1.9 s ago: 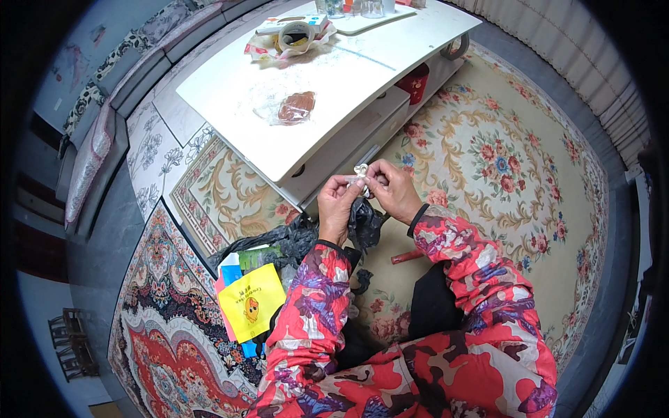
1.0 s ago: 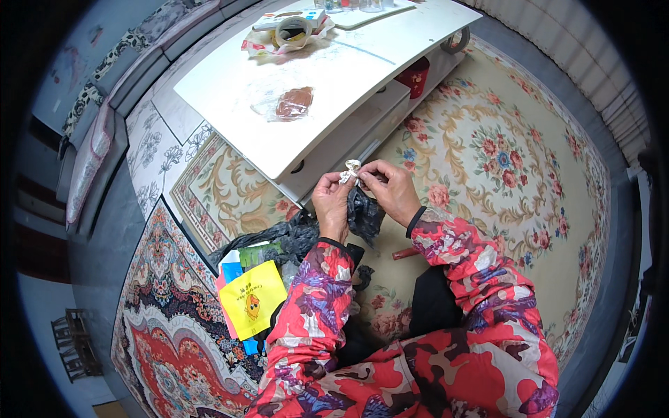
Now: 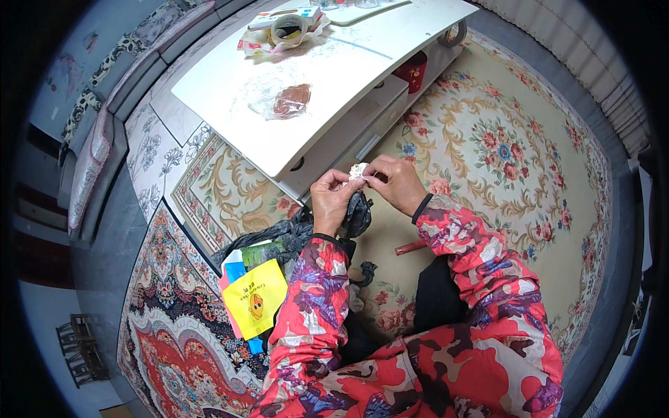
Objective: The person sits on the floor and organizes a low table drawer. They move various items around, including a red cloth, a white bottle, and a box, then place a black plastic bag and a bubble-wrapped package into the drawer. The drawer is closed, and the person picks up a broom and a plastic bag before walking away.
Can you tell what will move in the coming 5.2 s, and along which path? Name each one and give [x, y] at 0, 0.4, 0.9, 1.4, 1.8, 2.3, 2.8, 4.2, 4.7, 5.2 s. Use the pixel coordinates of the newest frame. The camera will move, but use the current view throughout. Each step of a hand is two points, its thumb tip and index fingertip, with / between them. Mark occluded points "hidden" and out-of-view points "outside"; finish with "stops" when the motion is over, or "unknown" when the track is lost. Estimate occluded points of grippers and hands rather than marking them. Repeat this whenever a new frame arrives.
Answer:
small crumpled white wrapper: [358, 172] [355, 166] [353, 166] [322, 188] [310, 196] [313, 192] hidden hidden hidden hidden
small black plastic bag: [356, 214] [362, 210] [365, 212] [339, 226] [326, 237] [327, 235] hidden [207, 318] [233, 334] [252, 345]
long black plastic bag: [286, 233] [286, 233] [286, 233] [286, 233] [286, 233] [286, 233] [286, 233] [286, 233] [286, 233] [270, 256]
white table drawer: [367, 145] [367, 145] [367, 145] [367, 145] [365, 146] [375, 157] [387, 151] [365, 147] stops
red-handled squeegee: [414, 247] [414, 247] [414, 247] [414, 247] [414, 247] [414, 247] [414, 247] [433, 228] [392, 214] [374, 236]
left hand: [361, 180]/[354, 180] [352, 172]/[347, 174] [338, 171]/[347, 167] [319, 192]/[315, 194] [310, 203]/[306, 204] [312, 199]/[306, 198] [328, 187]/[325, 181] [180, 303]/[178, 302] [245, 334]/[226, 338] [276, 312]/[254, 304]
right hand: [368, 177]/[370, 171] [364, 170]/[363, 170] [369, 164]/[367, 165] [374, 168]/[373, 158] [374, 179]/[365, 158] [388, 183]/[380, 169] [380, 184]/[382, 173] [422, 231]/[423, 236] [392, 227]/[405, 213] [338, 251]/[329, 235]

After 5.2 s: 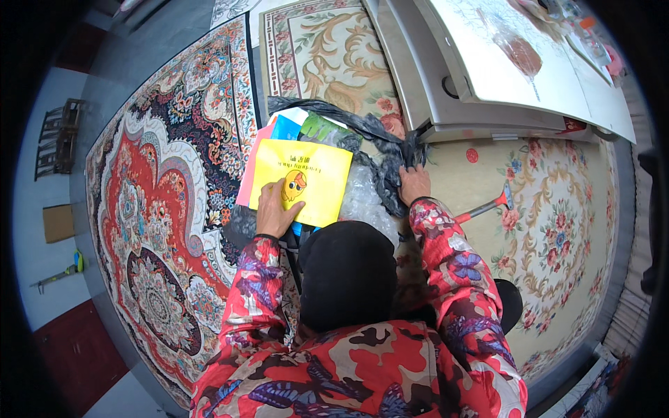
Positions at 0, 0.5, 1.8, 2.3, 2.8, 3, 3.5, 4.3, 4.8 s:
long black plastic bag: [393, 163] [420, 174] [439, 181] [434, 183] [424, 158] [412, 122] [608, 231] [600, 277] [597, 266]
white table drawer: [502, 134] [502, 134] [519, 139] [526, 148] [539, 185] [613, 246] stops
left hand: [300, 203]/[283, 179] [349, 155]/[339, 119] [398, 169]/[390, 161] [393, 175]/[386, 167] [371, 118]/[357, 113] [365, 89]/[353, 81] [500, 131]/[505, 109] [500, 178]/[507, 173] [457, 117]/[462, 105]
right hand: [398, 188]/[402, 167] [409, 178]/[411, 165] [478, 157]/[488, 137] [479, 165]/[490, 140] [485, 181]/[496, 165] [468, 184]/[472, 179] [446, 169]/[446, 131] [520, 153]/[507, 153] [475, 186]/[468, 186]

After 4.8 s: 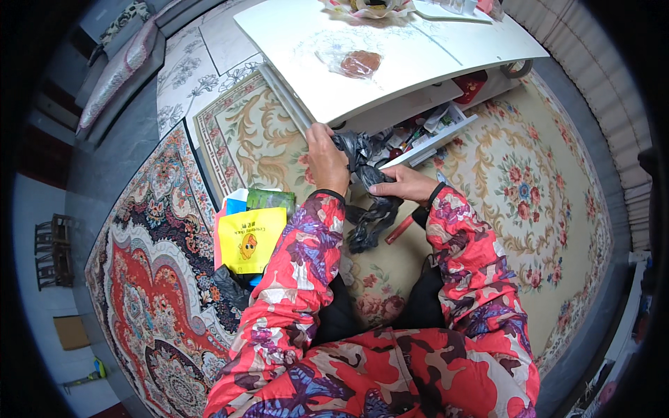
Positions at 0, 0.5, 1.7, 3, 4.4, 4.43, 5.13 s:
long black plastic bag: [366, 172] [376, 155] [369, 163] [374, 162] [385, 151] [385, 151] [379, 154]
left hand: [334, 144]/[330, 133] [374, 150]/[369, 146] [351, 163]/[353, 155] [361, 160]/[356, 150] [382, 151]/[372, 140] [382, 152]/[372, 140] [378, 158]/[374, 137]
right hand: [370, 187]/[370, 191] [382, 166]/[386, 162] [391, 180]/[397, 172] [393, 160]/[400, 156] [403, 143]/[396, 135] [403, 143]/[396, 136] [389, 161]/[397, 148]

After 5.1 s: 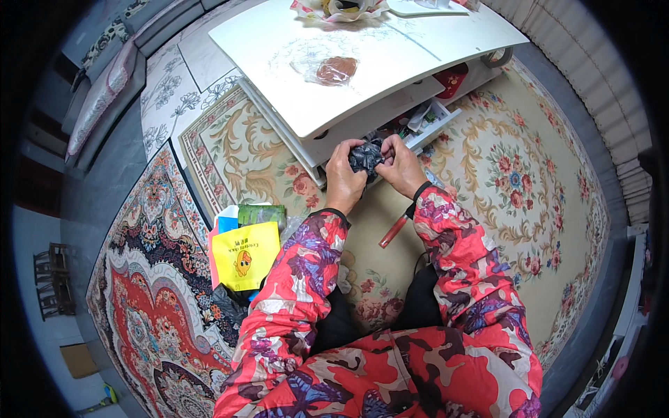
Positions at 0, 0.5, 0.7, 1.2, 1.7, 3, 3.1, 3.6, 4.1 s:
small black plastic bag: [227, 304] [227, 304] [227, 304] [227, 304] [227, 304] [237, 295] [233, 298] [233, 359] [230, 357]
long black plastic bag: [366, 159] [375, 164] [373, 175] [379, 157] [348, 170] [358, 165] stops
red-handled squeegee: [402, 222] [402, 222] [402, 222] [402, 222] [402, 222] [400, 219] [397, 220] [309, 231] [309, 231]
clear crinkled plastic bag: [292, 228] [292, 228] [292, 228] [292, 228] [292, 228] [292, 228] [292, 228] [292, 228] [311, 241]
left hand: [364, 164]/[359, 144] [375, 171]/[364, 157] [373, 175]/[362, 166] [355, 161]/[340, 160] [292, 158]/[285, 153] [261, 304]/[236, 302] [249, 313]/[237, 309] [243, 353]/[228, 371] [288, 281]/[262, 252]
right hand: [376, 166]/[383, 152] [387, 162]/[388, 148] [384, 175]/[381, 158] [390, 164]/[403, 139] [357, 175]/[351, 165] [411, 210]/[418, 218] [409, 217]/[420, 219] [328, 249]/[331, 235] [354, 216]/[351, 211]

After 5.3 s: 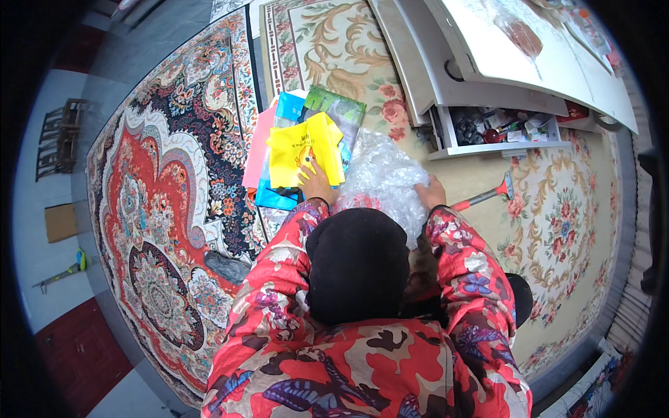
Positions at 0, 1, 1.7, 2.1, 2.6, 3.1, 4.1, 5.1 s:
stack of colorful shopping bags: [305, 149] [229, 154] [316, 153] [290, 173] [319, 154] [318, 155] [317, 154] [301, 151]
clear crinkled plastic bag: [384, 180] [376, 161] [404, 147] [344, 138] [397, 157] [330, 152] [319, 161] [305, 169]
left hand: [335, 188]/[311, 160] [240, 207]/[236, 204] [340, 181]/[331, 156] [349, 200]/[341, 166] [347, 200]/[343, 173] [329, 217]/[329, 198] [290, 167]/[271, 158] [275, 187]/[280, 183]
right hand: [417, 183]/[425, 177] [419, 144]/[417, 139] [442, 109]/[431, 98] [315, 132]/[318, 100] [402, 164]/[404, 157] [320, 187]/[325, 174] [354, 183]/[383, 160] [347, 174]/[339, 168]

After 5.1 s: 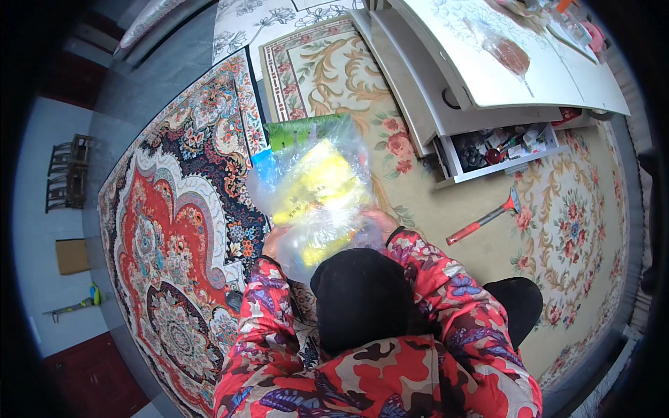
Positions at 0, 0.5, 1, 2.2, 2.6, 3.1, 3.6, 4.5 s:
stack of colorful shopping bags: [316, 193] [333, 166] [356, 149] [469, 174] [523, 162] [512, 157] [514, 140] [515, 137]
clear crinkled plastic bag: [319, 209] [336, 182] [362, 165] [471, 186] [526, 171] [515, 163] [523, 145] [532, 132]
right hand: [360, 210]/[352, 205] [387, 180]/[373, 179] [399, 175]/[384, 172] [512, 192]/[499, 182] [572, 195]/[564, 182] [549, 184]/[559, 165] [539, 164]/[558, 151] [535, 142]/[538, 136]

